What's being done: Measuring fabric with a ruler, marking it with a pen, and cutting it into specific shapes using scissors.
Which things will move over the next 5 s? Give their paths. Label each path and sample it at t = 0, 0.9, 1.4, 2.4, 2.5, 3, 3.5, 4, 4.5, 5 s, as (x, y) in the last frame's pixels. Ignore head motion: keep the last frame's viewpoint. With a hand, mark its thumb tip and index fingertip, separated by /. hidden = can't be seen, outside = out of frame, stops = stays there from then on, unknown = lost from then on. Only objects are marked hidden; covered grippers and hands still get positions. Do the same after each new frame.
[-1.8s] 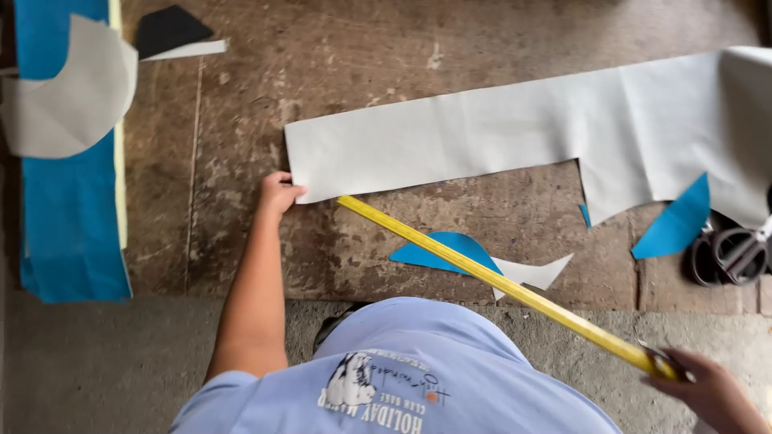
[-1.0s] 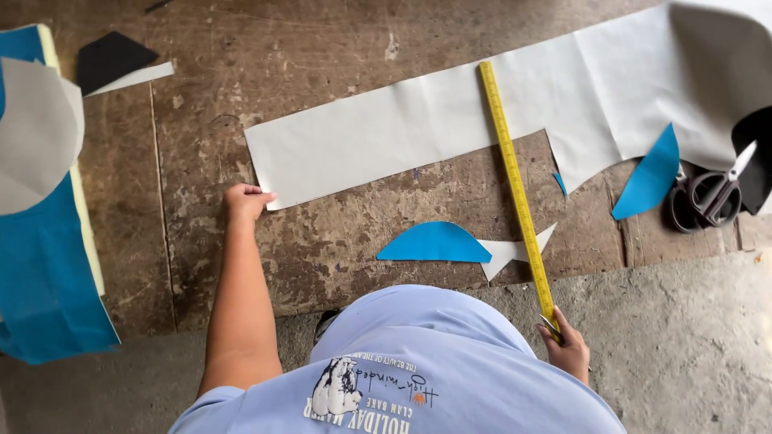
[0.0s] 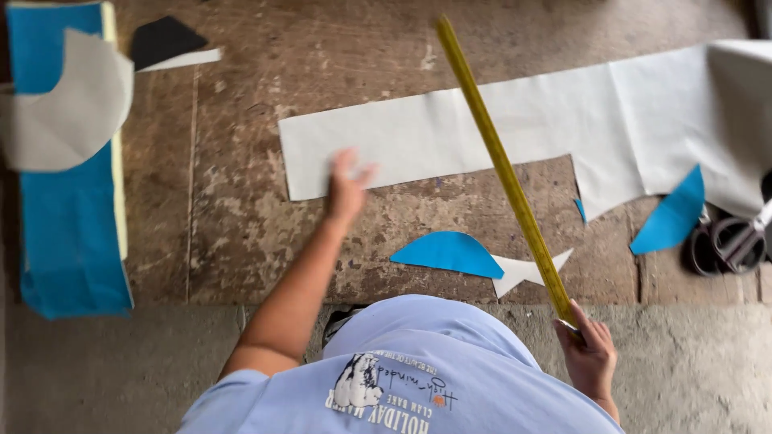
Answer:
long yellow ruler: (507, 175) (183, 399) (357, 288) (338, 251) (338, 250) (335, 236) (335, 237) (340, 241) stops
black and silver pen: (568, 327) (583, 226) (564, 223) (366, 221) (369, 223) (366, 211) (366, 213) (366, 126) (354, 88) (368, 88)
left hand: (374, 169)/(354, 149) (221, 203)/(252, 215) (360, 293)/(373, 312) (346, 273)/(352, 301) (347, 283)/(352, 306) (341, 297)/(354, 306) stops
right hand: (557, 323)/(573, 304) (559, 234)/(551, 220) (542, 230)/(534, 220) (358, 231)/(328, 215) (361, 232)/(334, 217) (351, 217)/(325, 200) (357, 215)/(326, 200) (365, 120)/(344, 102) (331, 92)/(333, 101) (348, 88)/(354, 102)

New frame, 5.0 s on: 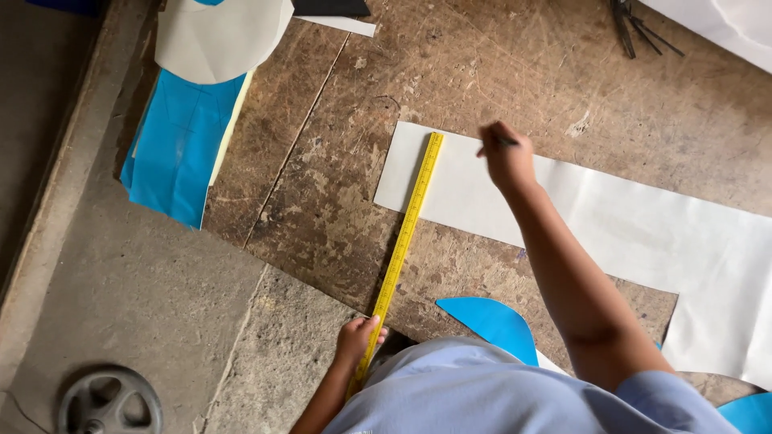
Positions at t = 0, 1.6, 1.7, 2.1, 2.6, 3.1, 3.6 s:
long yellow ruler: (396, 263) hidden hidden (576, 337) (580, 324) (579, 317) (590, 318)
black and silver pen: (504, 140) hidden hidden outside outside outside outside
left hand: (376, 319)/(382, 327) (606, 263)/(601, 258) (603, 244)/(604, 238) (605, 256)/(623, 235) (605, 254)/(616, 230) (603, 249)/(617, 226) (603, 247)/(617, 222)

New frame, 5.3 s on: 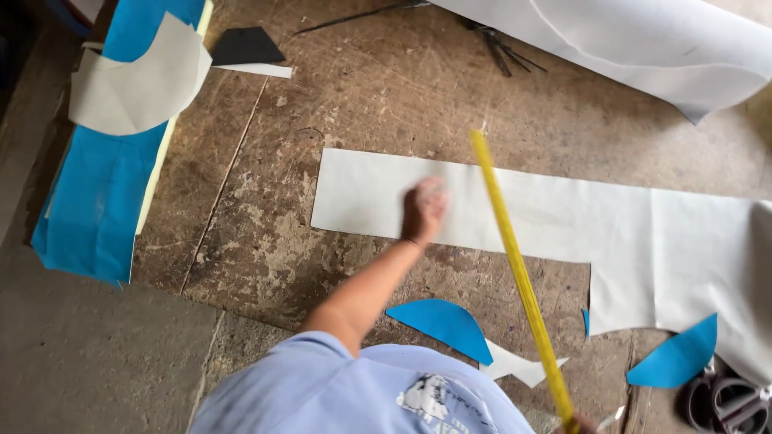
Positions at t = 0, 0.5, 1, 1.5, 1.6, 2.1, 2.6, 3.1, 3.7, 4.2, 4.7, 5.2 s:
long yellow ruler: (522, 280) (543, 251) (556, 206) (546, 193) (545, 188) (554, 184) (551, 181) (531, 179) (530, 173) (532, 173) (511, 167) (485, 160)
black and silver pen: (609, 421) (620, 265) (605, 212) (633, 239) (631, 229) (615, 212) (588, 189) (569, 196) (569, 191) (568, 191) (561, 181) (363, 124)
left hand: (442, 195)/(441, 186) (317, 189)/(312, 181) (316, 187)/(308, 178) (321, 186)/(315, 179) (322, 186)/(315, 178) (321, 187)/(315, 179) (371, 198)/(363, 178) (370, 171)/(358, 151) (373, 168)/(364, 152) stops
right hand: (564, 412)/(583, 397) (605, 270)/(599, 256) (580, 214)/(591, 199) (618, 212)/(604, 217) (618, 204)/(603, 212) (602, 187)/(591, 199) (577, 187)/(579, 174) (556, 190)/(561, 182) (555, 185)/(560, 178) (554, 184)/(557, 176) (545, 181)/(549, 167) (344, 128)/(343, 130)

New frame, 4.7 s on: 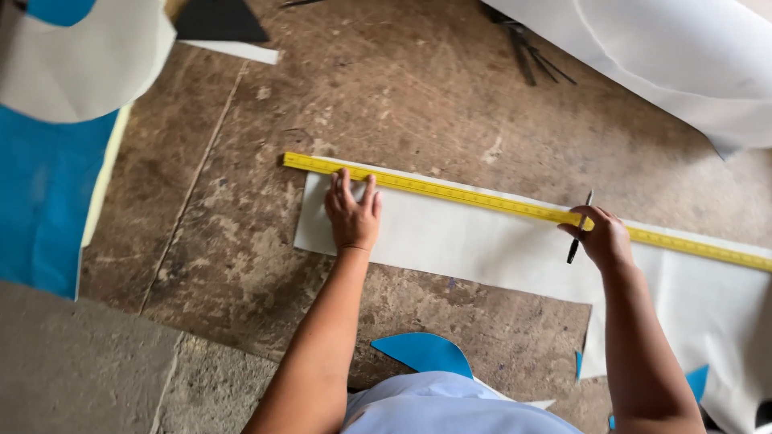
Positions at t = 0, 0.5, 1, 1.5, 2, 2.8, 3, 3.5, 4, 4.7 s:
long yellow ruler: (531, 210) (501, 194) (563, 208) (602, 217) (681, 254) (654, 338) (667, 332) (656, 334) (657, 305) (653, 311)
black and silver pen: (580, 227) (370, 147) (496, 187) (630, 234) (649, 261) outside outside (633, 409) (626, 235) (580, 428)
left hand: (377, 192)/(373, 177) (377, 190)/(373, 174) (376, 194)/(375, 178) (374, 192)/(376, 176) (378, 193)/(362, 172) (574, 306)/(588, 265) (578, 306)/(589, 269) (572, 301)/(586, 267) (571, 290)/(586, 262) (549, 266)/(560, 247)
right hand: (563, 224)/(570, 209) (347, 148)/(346, 148) (479, 191)/(478, 190) (600, 230)/(607, 216) (615, 258)/(634, 244) (551, 424)/(563, 424) (557, 425)/(568, 425) (630, 388)/(623, 372) (627, 223)/(620, 216) (558, 410)/(571, 411)

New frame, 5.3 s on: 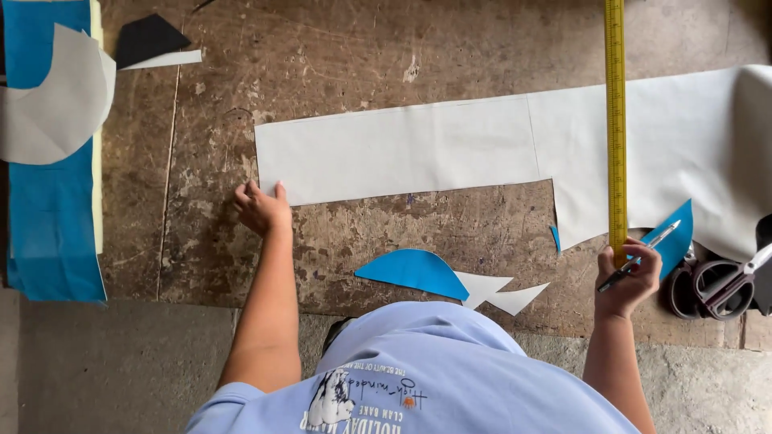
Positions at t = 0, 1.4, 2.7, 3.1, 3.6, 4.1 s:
long yellow ruler: (616, 121) (617, 230) stops
black and silver pen: (639, 256) (493, 232) stops
large white fabric sheet: (579, 147) (566, 185) (527, 179) (528, 176) (533, 173) (535, 170)
large dark-handled scissors: (736, 281) (727, 282) (476, 262) (474, 255) (472, 244) (464, 209)
left hand: (276, 181)/(253, 180) (179, 232)/(155, 228) (438, 217)/(439, 217) (440, 216)/(439, 221) (437, 211)/(439, 218) (439, 209)/(438, 216)
right hand: (611, 245)/(628, 246) (694, 291)/(728, 299) (461, 246)/(460, 259) (457, 241)/(457, 251) (456, 229)/(457, 243) (448, 193)/(452, 210)

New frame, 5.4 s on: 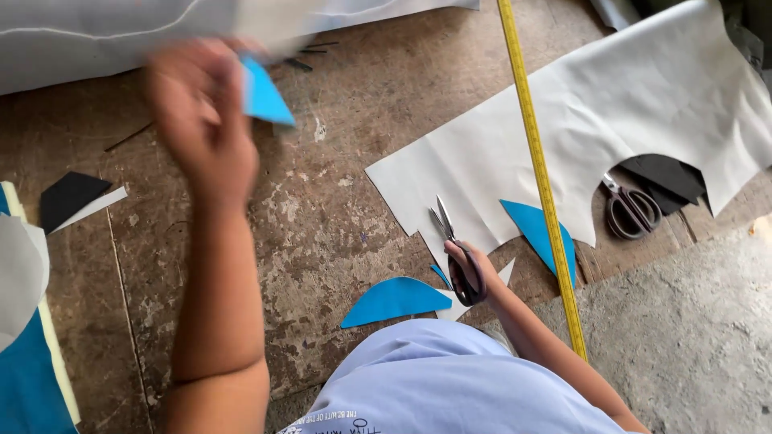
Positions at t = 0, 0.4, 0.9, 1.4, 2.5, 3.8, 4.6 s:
rectangular white fabric strip: (275, 24) (345, 150) (349, 153) (348, 158) (349, 174) (357, 198) (364, 210)
large dark-handled scissors: (456, 251) (437, 300) (434, 297) (440, 295) (439, 289) (434, 271) (431, 258)
left hand: (237, 71)/(226, 66) (368, 260)/(367, 258) (418, 270)/(415, 242) (399, 258)/(401, 249) (410, 268)/(412, 269) (415, 299)/(414, 299) (408, 318)/(417, 320)
right hand: (444, 242)/(451, 263) (426, 279)/(429, 311) (424, 283)/(423, 311) (426, 291)/(430, 313) (421, 282)/(430, 301) (411, 257)/(428, 272) (408, 239)/(422, 257)

